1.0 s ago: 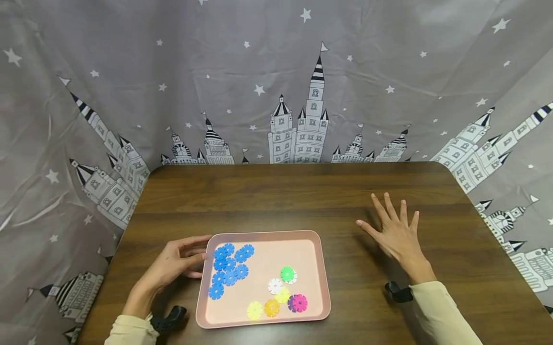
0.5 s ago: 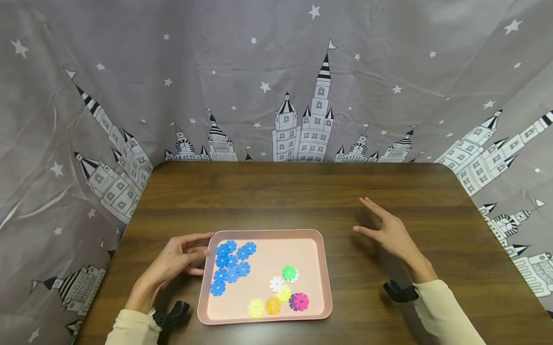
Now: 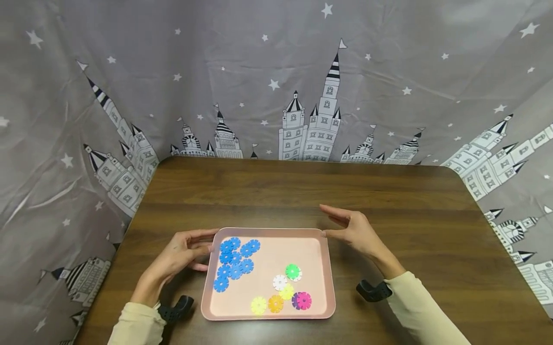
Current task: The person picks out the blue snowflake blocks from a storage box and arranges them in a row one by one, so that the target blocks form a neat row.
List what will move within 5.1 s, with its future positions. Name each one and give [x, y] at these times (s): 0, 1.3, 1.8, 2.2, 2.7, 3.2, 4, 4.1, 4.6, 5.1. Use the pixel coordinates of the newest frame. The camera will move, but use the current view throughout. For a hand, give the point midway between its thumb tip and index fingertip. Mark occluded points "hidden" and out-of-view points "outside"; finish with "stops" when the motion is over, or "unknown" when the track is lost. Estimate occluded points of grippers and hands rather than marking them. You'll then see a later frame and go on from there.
blue snowflake block: [227, 247] [227, 247] [227, 247] [226, 249] [227, 251] [232, 241] [264, 212] stops
right hand: [309, 221] [228, 248] [215, 245] [211, 247] [211, 248] [216, 237] [251, 208] [253, 209] [253, 209] [252, 232]

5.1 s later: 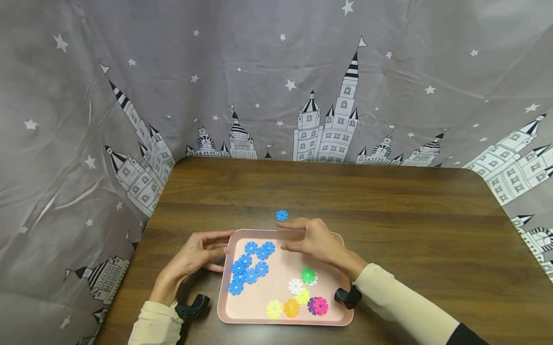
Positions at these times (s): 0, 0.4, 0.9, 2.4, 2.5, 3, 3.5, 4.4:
blue snowflake block: [263, 253] [263, 253] [262, 253] [296, 218] stops
right hand: [268, 235] [262, 249] [252, 251] [285, 215] stops

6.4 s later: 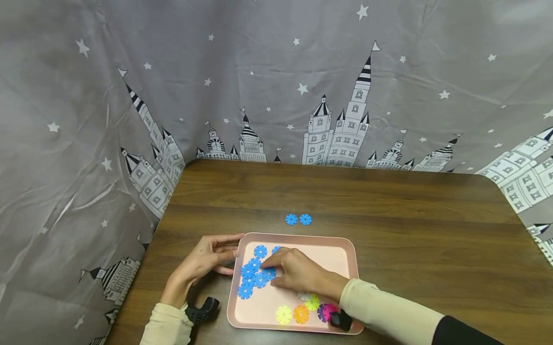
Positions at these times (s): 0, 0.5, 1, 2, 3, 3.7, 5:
blue snowflake block: [269, 274] [270, 275] [269, 274] [297, 227] [328, 217] [324, 220] [323, 221]
right hand: [255, 272] [255, 274] [256, 273] [283, 226] [314, 213] [310, 217] [284, 241]

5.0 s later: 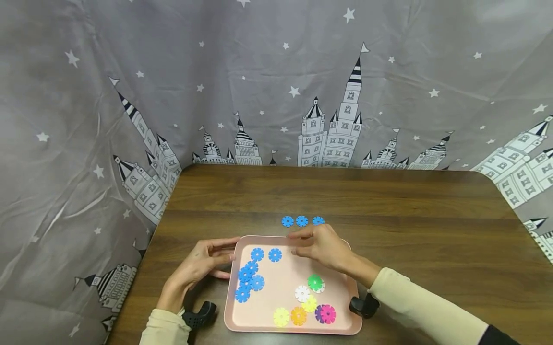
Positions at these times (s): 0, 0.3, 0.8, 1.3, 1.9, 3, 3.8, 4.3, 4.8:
blue snowflake block: [275, 255] [275, 255] [274, 255] [273, 256] [271, 255] [288, 240] [331, 216] [336, 222] [336, 223]
right hand: [279, 243] [272, 254] [264, 254] [261, 255] [258, 254] [274, 239] [318, 213] [323, 218] [323, 221]

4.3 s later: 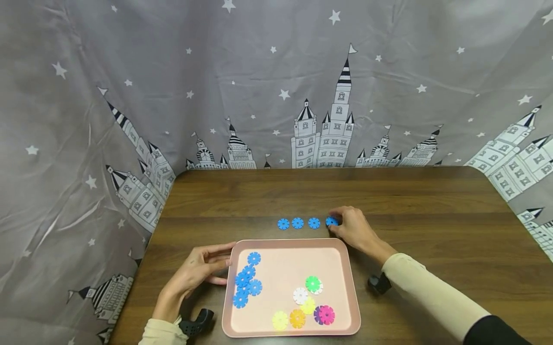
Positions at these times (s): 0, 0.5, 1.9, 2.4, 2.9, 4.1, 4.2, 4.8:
blue snowflake block: [243, 279] [243, 279] [243, 279] [243, 279] [244, 282] [245, 283] [245, 283] [261, 276]
right hand: [319, 219] [318, 222] [261, 274] [246, 278] [233, 281] [229, 283] [230, 283] [246, 275]

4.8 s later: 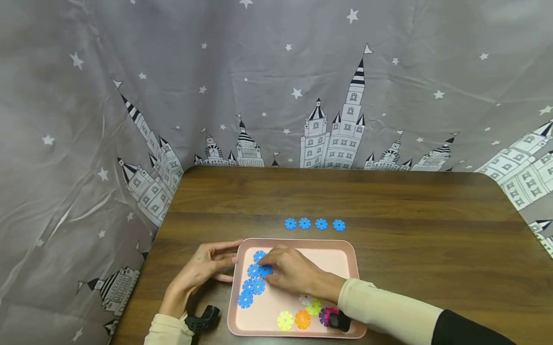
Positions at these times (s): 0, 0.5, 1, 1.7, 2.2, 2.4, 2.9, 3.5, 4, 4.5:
blue snowflake block: [265, 271] [292, 244] [325, 223] [356, 222] stops
right hand: [251, 269] [279, 243] [310, 221] [343, 219] [344, 221] [343, 222] [343, 222] [344, 215] [318, 226] [296, 239]

